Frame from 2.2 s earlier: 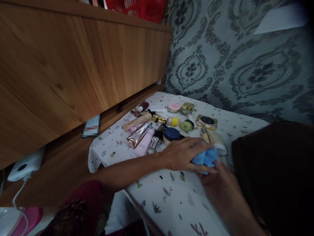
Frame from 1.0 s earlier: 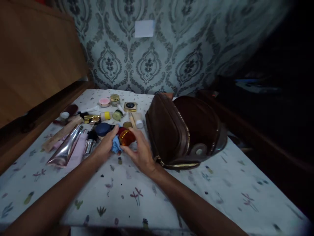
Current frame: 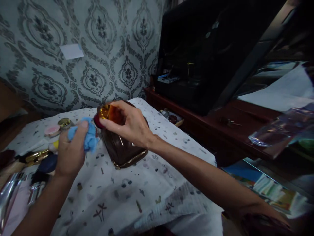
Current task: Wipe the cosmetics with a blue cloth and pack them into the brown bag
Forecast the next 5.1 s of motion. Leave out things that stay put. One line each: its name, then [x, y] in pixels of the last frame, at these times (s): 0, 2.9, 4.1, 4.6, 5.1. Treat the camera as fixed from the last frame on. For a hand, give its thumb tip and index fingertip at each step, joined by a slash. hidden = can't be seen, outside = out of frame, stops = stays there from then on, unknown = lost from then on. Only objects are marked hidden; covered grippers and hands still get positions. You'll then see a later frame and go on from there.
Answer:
blue cloth: [85, 134] [103, 152] [72, 137] [37, 143] [29, 141]
amber jar with gold lid: [108, 115] [120, 126] hidden hidden hidden
left hand: [93, 127]/[98, 133] [109, 148]/[112, 133] [74, 136]/[76, 136] [41, 133]/[37, 132] [28, 134]/[31, 136]
right hand: [99, 122]/[106, 111] [108, 103]/[112, 105] [73, 178]/[81, 185] [72, 174]/[75, 180] [70, 174]/[76, 180]

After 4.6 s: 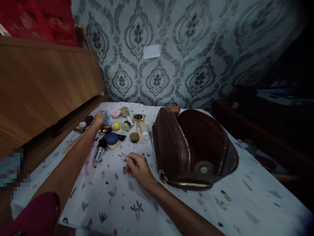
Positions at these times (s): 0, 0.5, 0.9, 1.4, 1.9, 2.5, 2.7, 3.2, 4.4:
blue cloth: [106, 118] [103, 115] [95, 116] [110, 123] [127, 123] [131, 125] [129, 127] [93, 130] [95, 134]
left hand: [111, 112]/[108, 110] [105, 110]/[105, 112] [97, 113]/[98, 111] [113, 122]/[115, 120] [129, 125]/[129, 122] [131, 128]/[129, 124] [133, 127]/[131, 125] [101, 126]/[100, 127] [94, 132]/[96, 129]

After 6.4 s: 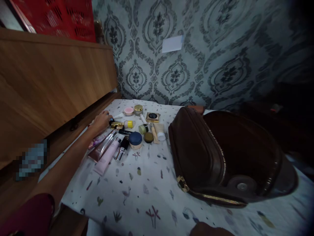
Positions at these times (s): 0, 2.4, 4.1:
blue cloth: hidden [147, 155] [137, 152]
frosted jar with gold lid: [139, 109] [155, 156] [140, 164]
left hand: [109, 120]/[113, 120] [149, 158]/[159, 147] [145, 146]/[141, 141]

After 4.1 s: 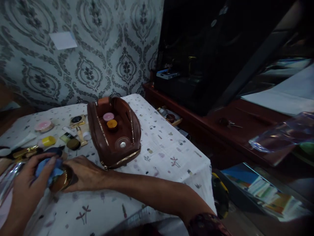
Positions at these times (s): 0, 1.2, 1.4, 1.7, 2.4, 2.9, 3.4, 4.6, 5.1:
blue cloth: [49, 169] [58, 184] [57, 165] [59, 166] [48, 182] [49, 177] [58, 177] [42, 145] [49, 141]
frosted jar with gold lid: [61, 178] [71, 174] [77, 172] [75, 170] [70, 165] [63, 167] [69, 165] [70, 158] [72, 153]
small jar with yellow lid: [47, 142] [47, 142] [47, 142] [47, 142] [47, 142] [47, 142] [47, 142] [50, 141] [52, 138]
left hand: [55, 158]/[55, 155] [65, 180]/[67, 174] [66, 183]/[75, 175] [67, 185]/[76, 178] [63, 183]/[47, 163] [64, 181]/[54, 155] [70, 176]/[61, 159] [41, 147]/[44, 138] [53, 143]/[49, 137]
right hand: [60, 193]/[61, 171] [67, 186]/[62, 170] [70, 184]/[67, 172] [72, 180]/[68, 169] [56, 185]/[66, 163] [56, 177]/[63, 160] [60, 180]/[67, 159] [66, 170]/[70, 155] [70, 163]/[74, 144]

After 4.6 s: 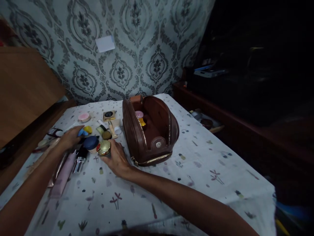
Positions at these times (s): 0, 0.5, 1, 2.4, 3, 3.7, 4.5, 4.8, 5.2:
blue cloth: [82, 132] [86, 130] [75, 139] [97, 167] [97, 168] [90, 162] [94, 162] [110, 149] [95, 150]
frosted jar with gold lid: [104, 148] [106, 143] [104, 144] [105, 143] [105, 144] [105, 144] [108, 151] [107, 152] [106, 155]
small jar with yellow lid: [87, 130] [88, 128] [81, 134] [100, 160] [99, 160] [86, 157] [75, 160] [69, 161] [69, 161]
left hand: [82, 134]/[84, 127] [89, 132]/[86, 127] [85, 138]/[81, 130] [104, 166]/[102, 154] [99, 166]/[99, 155] [89, 162]/[91, 153] [97, 159]/[96, 149] [110, 151]/[112, 144] [97, 140]/[100, 147]
right hand: [102, 158]/[105, 145] [104, 152]/[107, 136] [102, 151]/[106, 136] [101, 148]/[105, 137] [101, 148]/[105, 136] [102, 152]/[105, 135] [104, 160]/[106, 145] [106, 159]/[105, 148] [101, 165]/[104, 148]

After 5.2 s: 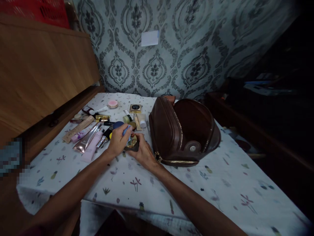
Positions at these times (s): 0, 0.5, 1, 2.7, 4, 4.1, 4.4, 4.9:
blue cloth: [128, 134] [137, 140] [120, 138] [130, 144] stops
frosted jar with gold lid: [132, 142] [132, 140] [132, 138] [139, 140] stops
left hand: [132, 126]/[131, 133] [138, 138]/[140, 132] [128, 124]/[131, 126] [138, 149]/[136, 132] [140, 149]/[135, 133] [140, 149]/[137, 133] [141, 151]/[136, 132] [139, 149]/[137, 131]
right hand: [128, 150]/[132, 136] [128, 150]/[129, 140] [127, 147]/[132, 131] [146, 129]/[139, 134] [147, 130]/[142, 136] [148, 130]/[141, 135] [146, 131]/[141, 136] [143, 130]/[139, 132]

